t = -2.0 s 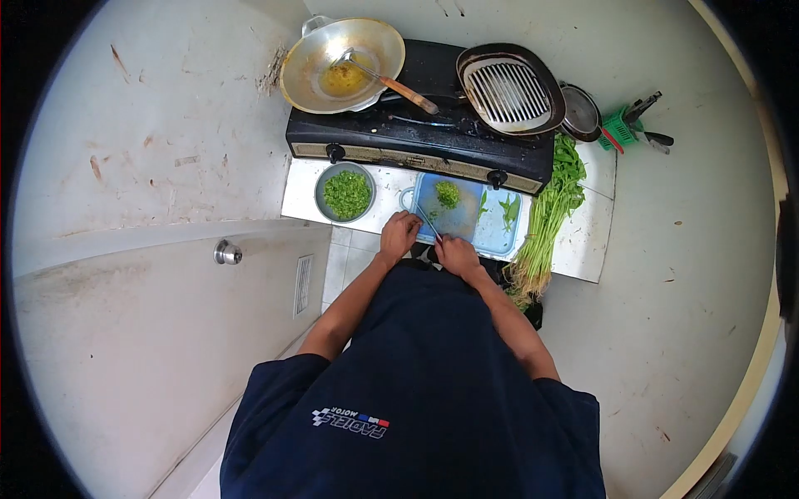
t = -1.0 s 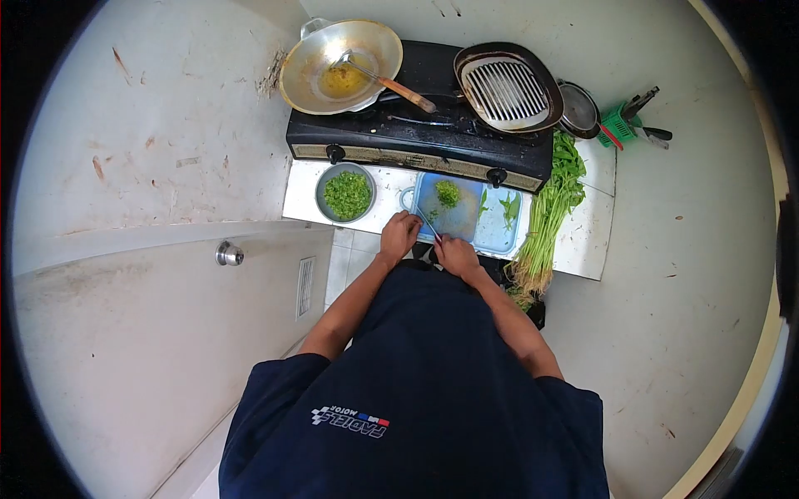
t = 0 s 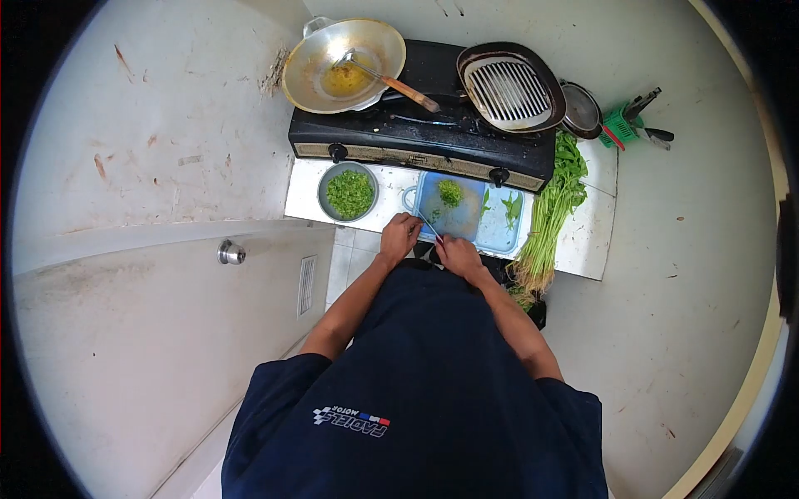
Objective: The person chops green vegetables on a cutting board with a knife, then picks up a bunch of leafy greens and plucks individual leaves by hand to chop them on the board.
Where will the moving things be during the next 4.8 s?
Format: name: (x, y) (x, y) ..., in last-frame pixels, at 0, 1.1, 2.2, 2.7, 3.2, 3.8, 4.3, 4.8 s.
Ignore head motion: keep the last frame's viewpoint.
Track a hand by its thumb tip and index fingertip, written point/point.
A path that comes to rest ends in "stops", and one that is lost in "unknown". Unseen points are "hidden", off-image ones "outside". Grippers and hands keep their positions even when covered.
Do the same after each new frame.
red-handled kitchen knife: (432, 228) (431, 230) (429, 229) (436, 228) (447, 213) (446, 212) (446, 214) (442, 225)
left hand: (420, 226)/(420, 224) (419, 227)/(419, 223) (417, 229)/(419, 223) (419, 226)/(421, 221) (426, 217)/(429, 211) (434, 224)/(441, 204) (432, 225)/(439, 200) (419, 216)/(414, 186)
right hand: (437, 244)/(447, 245) (437, 245)/(447, 246) (434, 243)/(444, 242) (442, 243)/(453, 243) (453, 230)/(462, 229) (455, 235)/(464, 228) (454, 236)/(462, 228) (447, 239)/(457, 238)

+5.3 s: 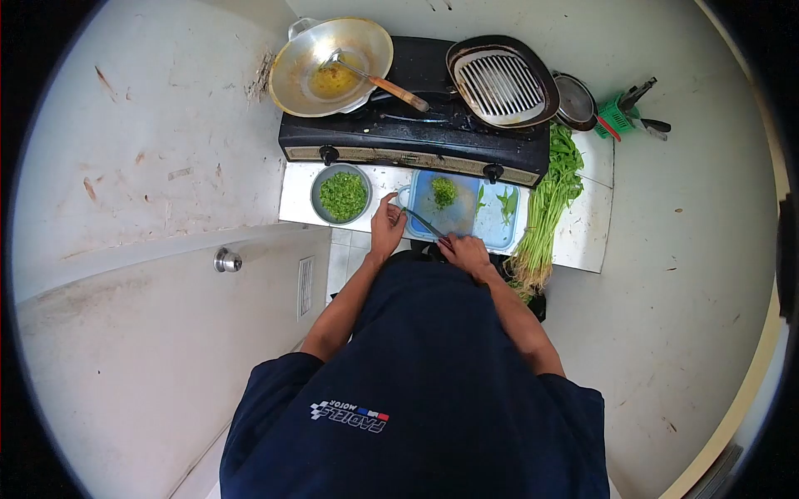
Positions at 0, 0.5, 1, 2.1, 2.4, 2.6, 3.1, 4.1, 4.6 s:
red-handled kitchen knife: (427, 225) (440, 213) (438, 217) stops
left hand: (404, 215)/(397, 194) (423, 216)/(422, 207) (424, 216)/(425, 211) stops

